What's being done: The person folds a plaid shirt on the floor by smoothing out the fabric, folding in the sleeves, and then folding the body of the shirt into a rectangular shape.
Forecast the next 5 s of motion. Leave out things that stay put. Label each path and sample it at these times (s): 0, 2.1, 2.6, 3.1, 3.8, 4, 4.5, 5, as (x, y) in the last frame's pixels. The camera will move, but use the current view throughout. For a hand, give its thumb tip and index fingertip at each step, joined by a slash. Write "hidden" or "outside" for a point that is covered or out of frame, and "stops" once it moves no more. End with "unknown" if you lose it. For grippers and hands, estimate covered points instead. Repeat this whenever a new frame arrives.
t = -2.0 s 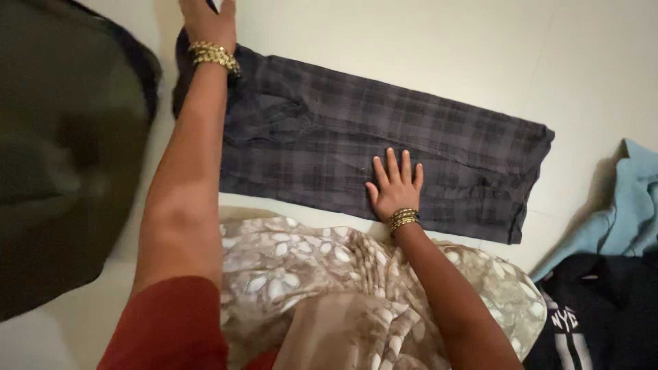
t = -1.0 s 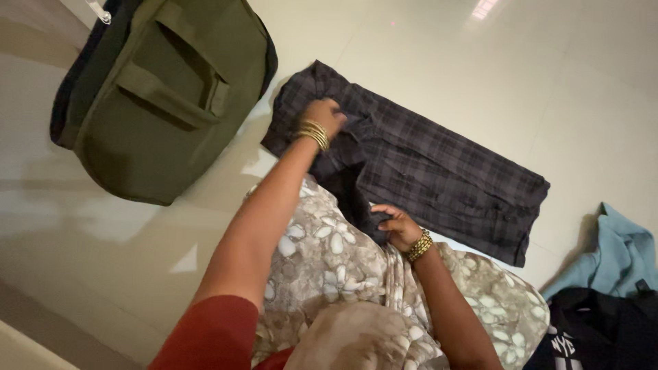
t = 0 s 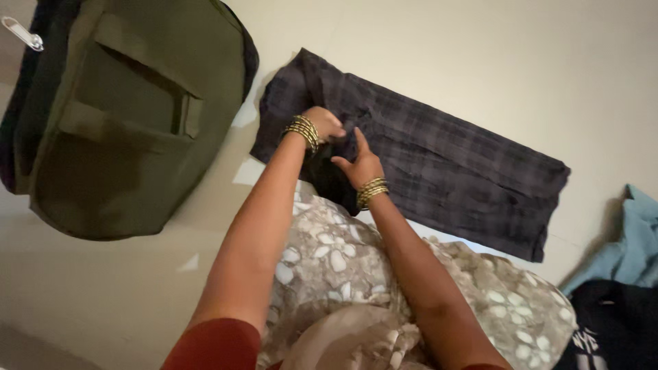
dark plaid shirt: (409, 159) (399, 126) (401, 116) (404, 115) (402, 121) stops
right hand: (341, 159)/(359, 137) (461, 110)/(475, 93) stops

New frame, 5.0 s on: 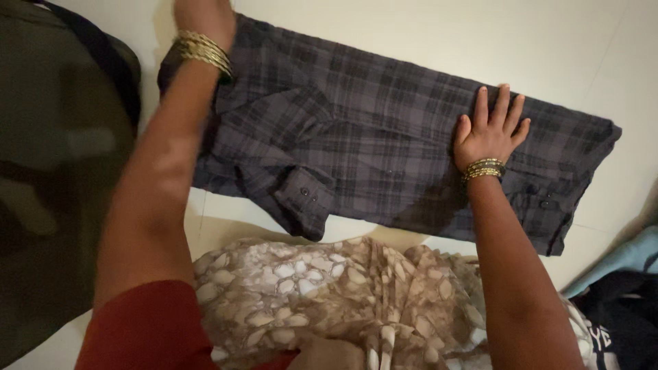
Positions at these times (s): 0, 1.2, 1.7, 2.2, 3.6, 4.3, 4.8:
dark plaid shirt: (386, 136) (389, 135) (394, 137) (380, 139) (378, 147) (416, 193) (421, 204)
right hand: (464, 117)/(483, 90) (464, 116)/(483, 89) (465, 117)/(484, 90) (391, 112)/(406, 79) (506, 151)/(547, 131) (467, 257)/(484, 235) (448, 267)/(461, 246)

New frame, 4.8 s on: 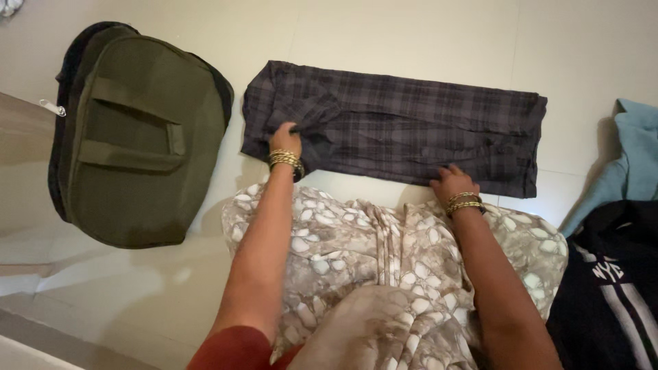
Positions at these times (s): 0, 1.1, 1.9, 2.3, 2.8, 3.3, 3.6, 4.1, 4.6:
dark plaid shirt: (393, 128) (360, 129) (365, 119) (351, 95) (375, 87) stops
left hand: (297, 137)/(295, 130) (319, 221)/(317, 194) (289, 120)/(299, 114) (275, 77)/(274, 77) (274, 41)/(267, 39) (275, 35)/(261, 26) (318, 89)/(314, 64) (307, 94)/(309, 90) (346, 69)/(344, 58)
right hand: (431, 184)/(440, 169) (329, 238)/(309, 223) (376, 188)/(366, 177) (412, 159)/(403, 146) (524, 60)/(531, 52) (506, 72)/(520, 48) (498, 73)/(506, 56) (500, 73)/(501, 58) (426, 77)/(437, 59)

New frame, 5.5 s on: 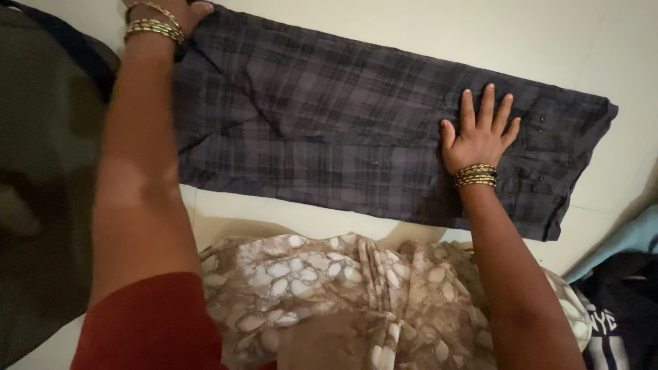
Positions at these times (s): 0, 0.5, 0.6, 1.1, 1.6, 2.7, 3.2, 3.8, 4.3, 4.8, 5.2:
dark plaid shirt: (380, 128) (377, 126) (377, 126) (372, 128) (377, 126) (385, 155) (388, 167) (408, 179) (396, 171) stops
right hand: (444, 121)/(467, 92) (444, 121)/(469, 93) (444, 122)/(469, 93) (446, 120)/(470, 92) (418, 105)/(425, 87) (371, 214)/(381, 183) (511, 212)/(532, 203) (526, 219)/(534, 223) (525, 209)/(516, 203) (522, 219)/(524, 209) (510, 221)/(516, 213)

